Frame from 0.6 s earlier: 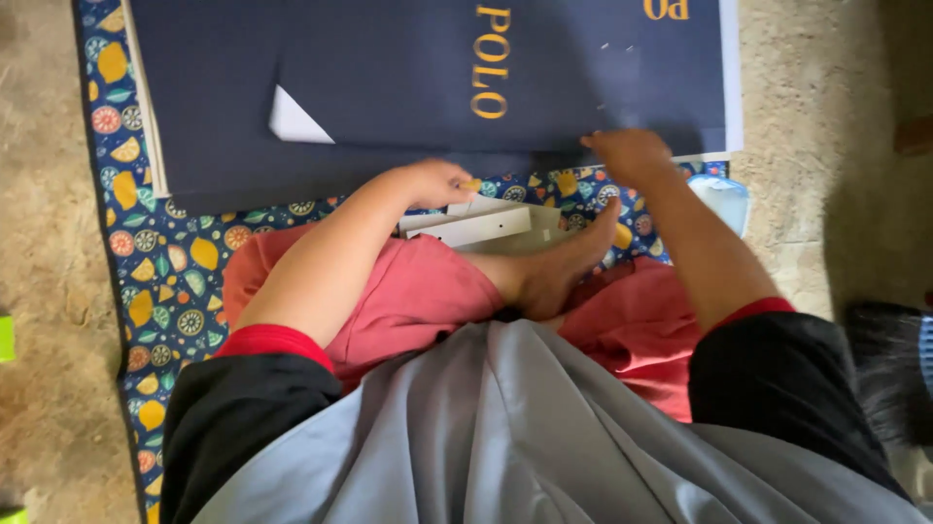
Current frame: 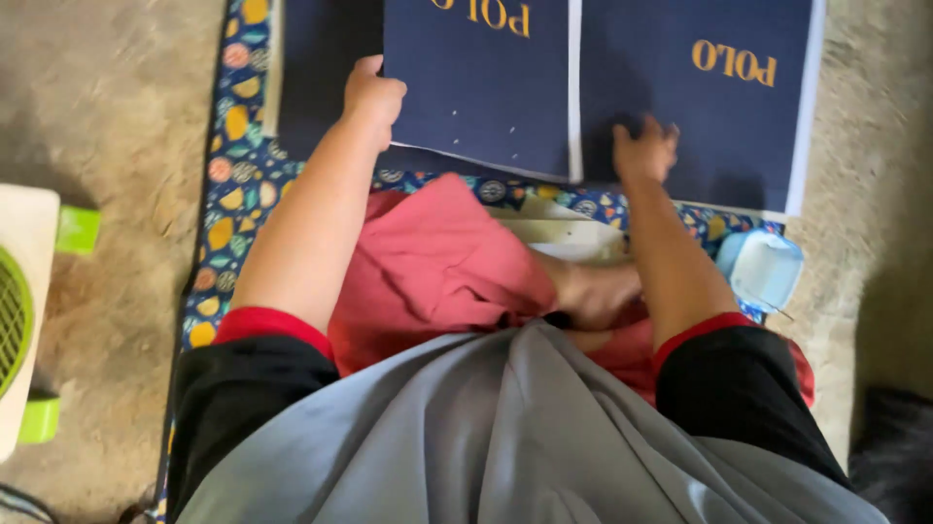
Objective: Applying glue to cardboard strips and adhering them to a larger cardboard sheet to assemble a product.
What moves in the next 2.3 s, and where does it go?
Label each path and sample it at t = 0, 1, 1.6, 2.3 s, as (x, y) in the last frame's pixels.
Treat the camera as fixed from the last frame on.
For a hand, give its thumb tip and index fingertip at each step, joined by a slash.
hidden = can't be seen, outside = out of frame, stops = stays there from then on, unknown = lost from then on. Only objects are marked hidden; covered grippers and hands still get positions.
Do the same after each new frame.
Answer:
navy POLO cardboard sheet: (481, 80) (248, 95) (160, 104) (127, 110)
left hand: (395, 97)/(402, 70) (333, 120)/(315, 129) (188, 127)/(155, 140) (270, 112)/(224, 99)
right hand: (613, 129)/(640, 115) (378, 99)/(401, 79) (429, 123)/(432, 107) (484, 150)/(477, 140)

